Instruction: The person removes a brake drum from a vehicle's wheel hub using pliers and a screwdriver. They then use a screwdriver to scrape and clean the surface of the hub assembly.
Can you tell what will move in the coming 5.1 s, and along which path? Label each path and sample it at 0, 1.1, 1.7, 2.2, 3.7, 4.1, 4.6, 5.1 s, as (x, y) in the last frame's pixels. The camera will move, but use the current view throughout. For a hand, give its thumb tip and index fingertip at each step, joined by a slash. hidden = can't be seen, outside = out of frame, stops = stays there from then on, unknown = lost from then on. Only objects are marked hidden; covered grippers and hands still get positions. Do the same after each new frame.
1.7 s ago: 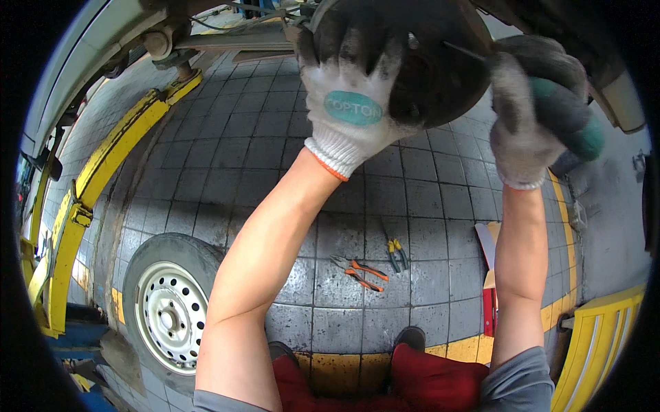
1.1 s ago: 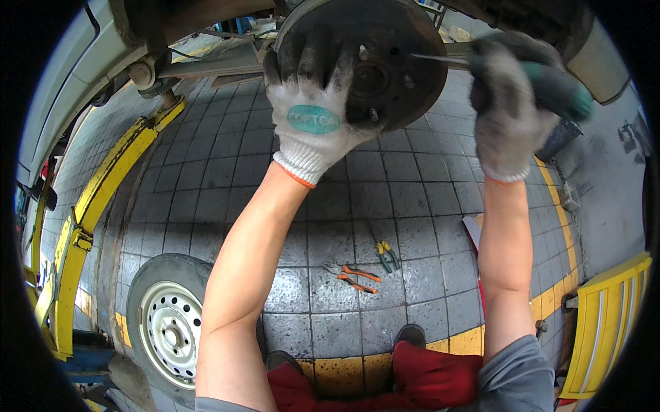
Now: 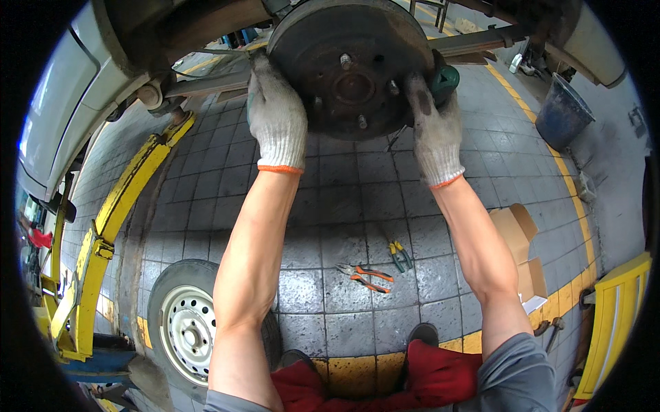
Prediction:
round metal brake drum: (351, 70) (340, 72) (376, 63) (359, 75) (316, 252) (314, 253) (316, 280) (320, 282)
green and black screwdriver: (443, 84) (447, 68) (453, 70) (458, 72) (402, 222) (401, 211) (426, 182) (502, 112)
left hand: (255, 62)/(266, 62) (267, 76)/(263, 73) (304, 34)/(285, 42) (266, 55)/(261, 46) (314, 251)/(281, 235) (314, 265)/(289, 251) (334, 324)/(329, 308) (339, 322)/(336, 314)
right hand: (409, 81)/(420, 72) (429, 97)/(427, 64) (451, 69)/(441, 58) (454, 55)/(433, 50) (383, 228)/(381, 232) (382, 214)/(384, 218) (410, 182)/(409, 179) (471, 105)/(475, 95)

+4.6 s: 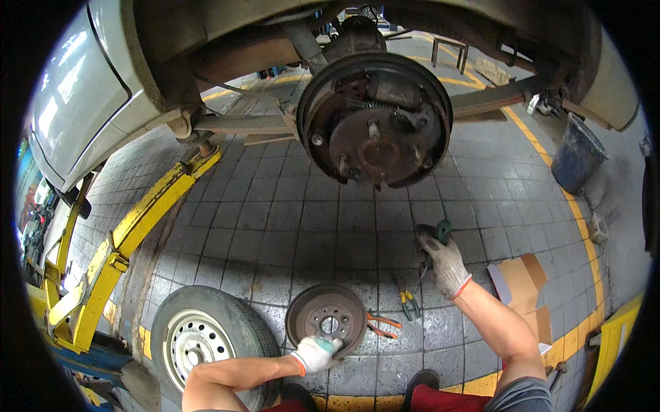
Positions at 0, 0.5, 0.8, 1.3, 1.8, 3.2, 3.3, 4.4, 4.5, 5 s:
green and black screwdriver: (440, 235) (517, 167) (541, 134) (484, 120) (480, 112) (467, 178) (467, 179) (501, 145) (504, 134) (489, 146)
left hand: (339, 363)/(336, 347) (344, 361)/(342, 354) (371, 316)/(360, 293) (305, 113)/(292, 83) (316, 105)/(307, 85) (312, 97)/(302, 78) (312, 96)/(302, 79) (373, 143)/(323, 88) (375, 144)/(324, 91) (371, 148)/(320, 92)
right hand: (425, 235)/(425, 231) (489, 161)/(493, 150) (506, 107)/(513, 91) (457, 104)/(466, 100) (465, 99)/(475, 88) (424, 163)/(430, 150) (423, 161)/(429, 148) (449, 142)/(449, 130) (454, 132)/(453, 119) (437, 136)/(435, 118)

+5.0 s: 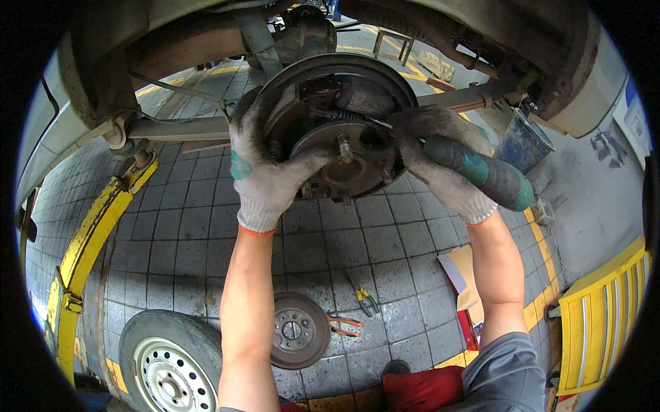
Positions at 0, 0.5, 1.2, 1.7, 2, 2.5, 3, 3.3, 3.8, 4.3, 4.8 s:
green and black screwdriver: (459, 160) (469, 142) (467, 148) (469, 160) (472, 125) (468, 128) (465, 135) (465, 117) (465, 132) (481, 127) (355, 279)
left hand: (327, 156)/(272, 93) (316, 144)/(278, 94) (281, 128)/(273, 95) (283, 125)/(278, 93) (282, 127)/(276, 96) (276, 128)/(273, 97) (272, 127)/(271, 96) (272, 127)/(271, 96) (272, 126)/(270, 96) (271, 124)/(267, 95) (204, 119)/(227, 88)
right hand: (403, 147)/(403, 128) (411, 138)/(410, 120) (416, 144)/(411, 126) (416, 145)/(412, 128) (421, 132)/(414, 118) (418, 134)/(411, 117) (416, 136)/(410, 120) (413, 132)/(409, 115) (410, 132)/(408, 117) (437, 129)/(434, 118) (344, 288)/(350, 291)

